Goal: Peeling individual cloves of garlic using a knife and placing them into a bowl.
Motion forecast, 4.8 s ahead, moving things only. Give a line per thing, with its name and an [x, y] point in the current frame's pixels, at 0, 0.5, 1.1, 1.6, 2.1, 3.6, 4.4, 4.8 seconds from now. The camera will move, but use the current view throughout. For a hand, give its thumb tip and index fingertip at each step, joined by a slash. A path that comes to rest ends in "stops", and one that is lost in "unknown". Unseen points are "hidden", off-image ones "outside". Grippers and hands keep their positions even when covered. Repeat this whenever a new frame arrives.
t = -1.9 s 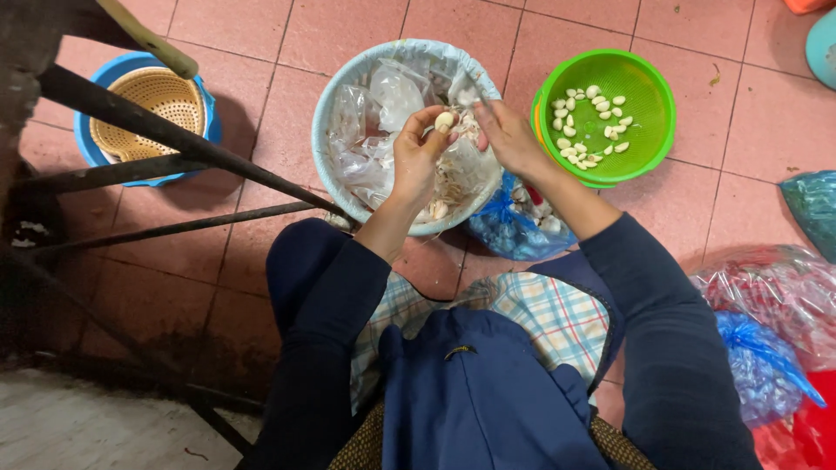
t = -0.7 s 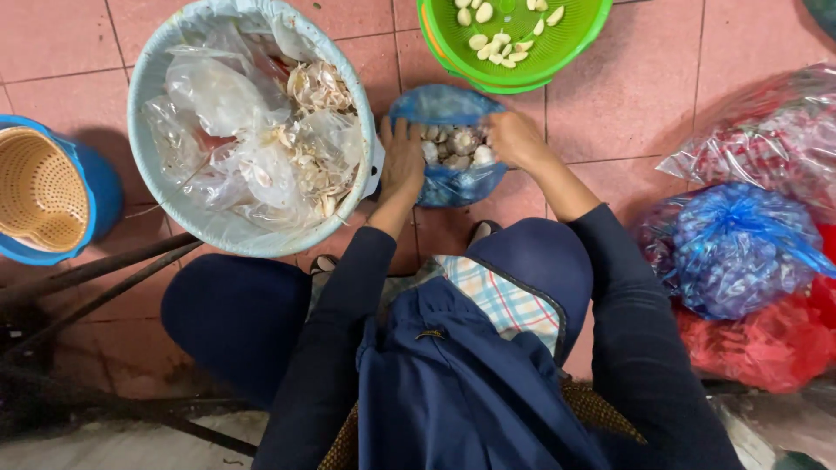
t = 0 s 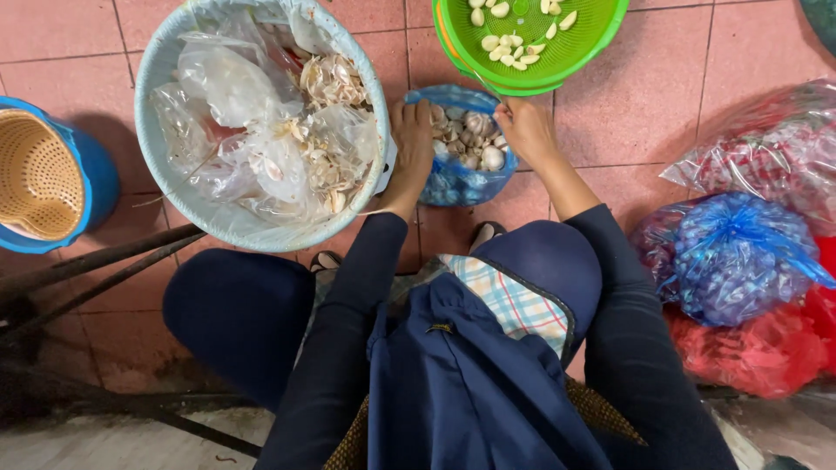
red-handled knife: [495, 95] [570, 176] [527, 167] [493, 160] hidden [348, 120] [306, 133] [312, 131]
open blue plastic bag of garlic: [460, 145] [454, 137] [456, 134] [453, 128] [452, 130] [401, 255] stops
large garlic clove: hidden hidden hidden hidden hidden [319, 149] [279, 155] [297, 159]
left hand: [424, 118]/[426, 103] [423, 149]/[425, 139] [429, 174]/[382, 152] [414, 154]/[409, 149] [415, 160]/[412, 158] [329, 160]/[315, 130] [283, 165]/[279, 140] [303, 161]/[296, 149]
right hand: [497, 112]/[501, 105] [493, 153]/[498, 133] [481, 164]/[493, 143] [499, 158]/[501, 155] [493, 162]/[501, 166] [333, 157]/[327, 139] [286, 168]/[276, 135] [302, 151]/[297, 143]

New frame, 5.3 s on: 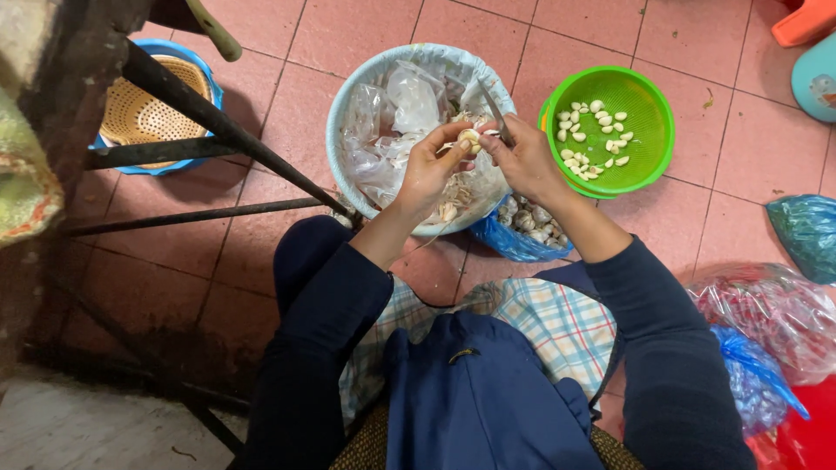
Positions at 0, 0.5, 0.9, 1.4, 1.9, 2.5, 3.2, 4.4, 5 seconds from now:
red-handled knife: [498, 117] [530, 96] [494, 108] [458, 133] [450, 126] [473, 121] [496, 106] hidden hidden
large garlic clove: [469, 140] [477, 152] [456, 136] [450, 129] [450, 139] [453, 132] [453, 124] [443, 128] [465, 132]
left hand: [465, 143]/[470, 127] [473, 149]/[478, 138] [465, 150]/[460, 122] [458, 139]/[453, 117] [462, 143]/[456, 133] [461, 141]/[463, 119] [457, 144]/[452, 109] [448, 135]/[443, 115] [462, 143]/[457, 123]
right hand: [481, 138]/[482, 128] [507, 113]/[503, 123] [490, 125]/[482, 112] [472, 148]/[460, 116] [467, 143]/[466, 123] [490, 126]/[474, 130] [492, 121]/[480, 116] [493, 109]/[482, 89] [478, 146]/[476, 109]

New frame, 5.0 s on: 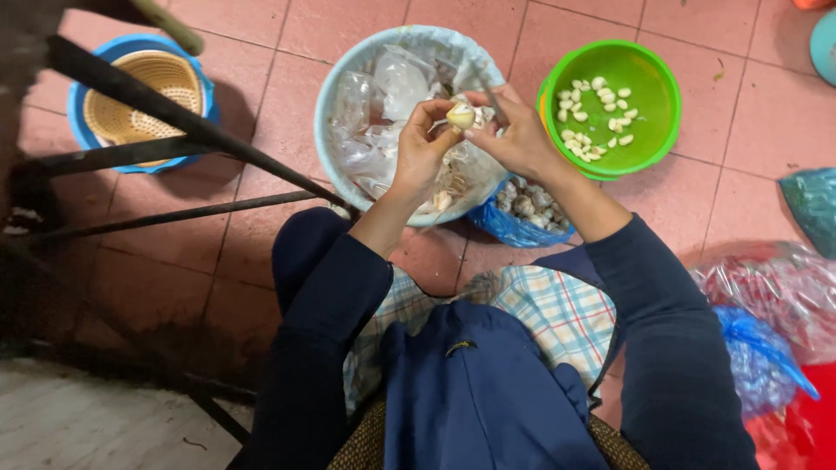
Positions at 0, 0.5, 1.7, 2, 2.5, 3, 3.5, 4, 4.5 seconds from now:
red-handled knife: hidden hidden hidden hidden [555, 129] hidden hidden hidden [585, 187]
open blue plastic bag of garlic: [525, 211] [525, 211] [544, 179] [567, 183] [567, 183] [542, 186] [532, 189] [532, 186] [542, 235]
partial garlic bulb: hidden hidden hidden hidden hidden hidden hidden [531, 213] [549, 197]
left hand: [459, 128]/[453, 107] [536, 189]/[541, 171] [504, 213]/[505, 199] [529, 207]/[536, 188] [552, 175]/[550, 156] [515, 198]/[515, 178] [509, 259]/[508, 254] [501, 250]/[507, 236] [549, 205]/[543, 175]
right hand: [475, 131]/[470, 92] [597, 115]/[618, 97] [577, 109]/[586, 106] [576, 110]/[582, 99] [552, 154]/[558, 149] [574, 183]/[560, 179] [562, 220]/[563, 217] [532, 223]/[536, 211] [557, 206]/[559, 187]

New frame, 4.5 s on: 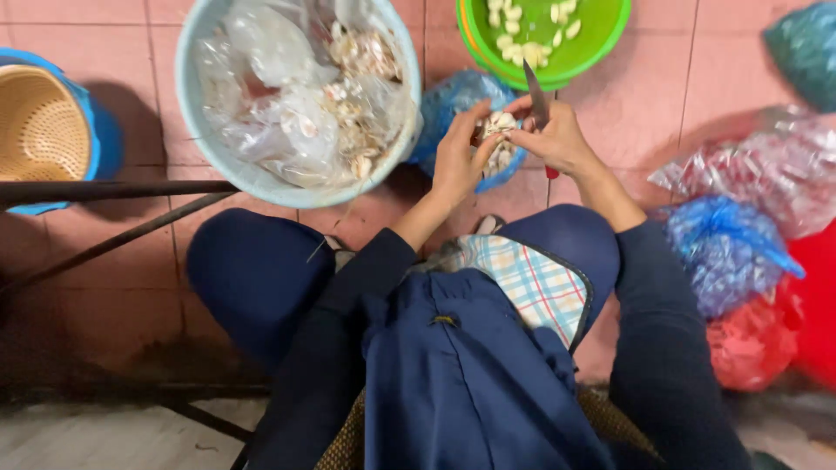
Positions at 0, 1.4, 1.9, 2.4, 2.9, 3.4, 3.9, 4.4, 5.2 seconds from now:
red-handled knife: [538, 104] [423, 39] [418, 34] [401, 39] [438, 32] outside [394, 90] [371, 85] [375, 57]
partial garlic bulb: [499, 125] [389, 93] [384, 93] [384, 87] [367, 99] [389, 92] [370, 103] [359, 105] [378, 102]
slim garlic clove: hidden hidden hidden hidden [398, 69] [568, 5] hidden hidden hidden
left hand: [499, 136]/[487, 102] [398, 100]/[388, 67] [394, 96]/[388, 86] [387, 91]/[389, 76] [382, 81]/[391, 80] [406, 96]/[401, 68] [390, 84]/[383, 62] [380, 83]/[368, 87] [399, 95]/[386, 90]
right hand: [511, 132]/[511, 110] [398, 75]/[393, 68] [392, 62]/[394, 71] [399, 83]/[383, 55] [405, 81]/[398, 61] [545, 8]/outside [415, 105]/[394, 67] [392, 103]/[379, 69] [393, 59]/[398, 82]

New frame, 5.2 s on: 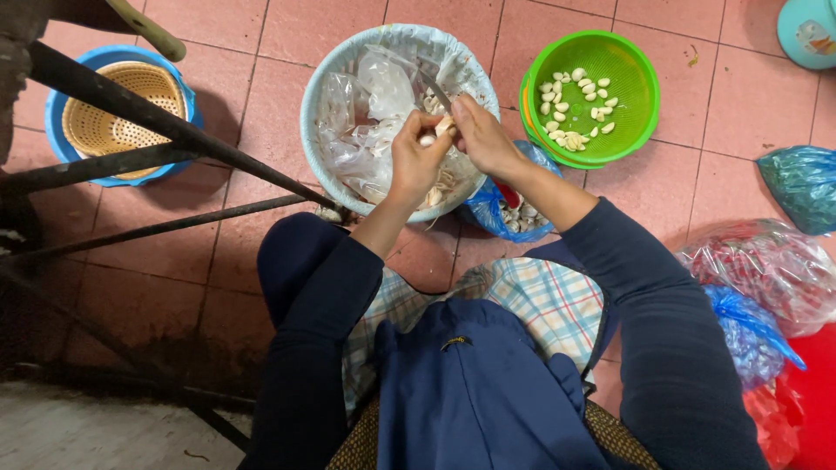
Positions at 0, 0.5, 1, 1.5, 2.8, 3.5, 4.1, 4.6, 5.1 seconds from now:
red-handled knife: [441, 98] [454, 87] [468, 88] [467, 82] [437, 110] [444, 108] [432, 103] [433, 103] [440, 83]
partial garlic bulb: [434, 133] [436, 131] [430, 121] [429, 117] [410, 116] [411, 116] [407, 123] stops
left hand: [452, 131]/[442, 125] [451, 133]/[444, 118] [439, 126]/[432, 108] [435, 118]/[438, 102] [433, 112]/[428, 99] [432, 110]/[430, 97] [428, 110]/[422, 108] [425, 108]/[419, 111] [433, 110]/[429, 95]
right hand: [456, 101]/[453, 121] [469, 92]/[465, 116] [452, 106]/[456, 113] [450, 109]/[446, 99] [450, 123]/[437, 99] [449, 116]/[441, 101] [443, 123]/[440, 101] [441, 121]/[437, 102] [456, 99]/[444, 96]

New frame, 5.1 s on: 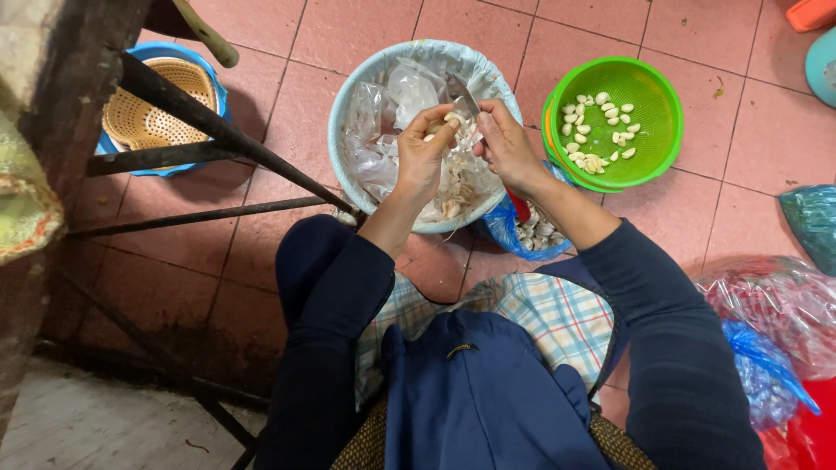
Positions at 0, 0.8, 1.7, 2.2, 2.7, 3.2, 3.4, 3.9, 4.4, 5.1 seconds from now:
red-handled knife: [466, 99] [481, 120] [522, 96] [519, 103] [515, 111] [522, 106] [515, 115] [487, 141] [500, 109] [499, 101]
partial garlic bulb: [431, 136] [433, 145] [459, 150] [487, 145] [475, 128] [479, 127] [477, 131] [466, 139] [447, 136] [461, 136]
small garlic clove: [453, 119] [446, 119] [506, 117] hidden hidden hidden hidden hidden hidden hidden
left hand: [457, 124]/[454, 109] [440, 123]/[440, 113] [451, 130]/[460, 130] [486, 152]/[486, 134] [475, 140]/[472, 117] [481, 132]/[483, 114] [476, 132]/[484, 118] [453, 131]/[472, 130] [433, 117]/[440, 119] [475, 129]/[480, 131]
right hand: [480, 116]/[468, 111] [470, 127]/[474, 130] [503, 126]/[506, 113] [566, 111]/[575, 96] [489, 129]/[484, 118] [501, 121]/[492, 108] [491, 134]/[482, 114] [465, 149]/[458, 122] [474, 146]/[486, 120] [478, 124]/[483, 115]

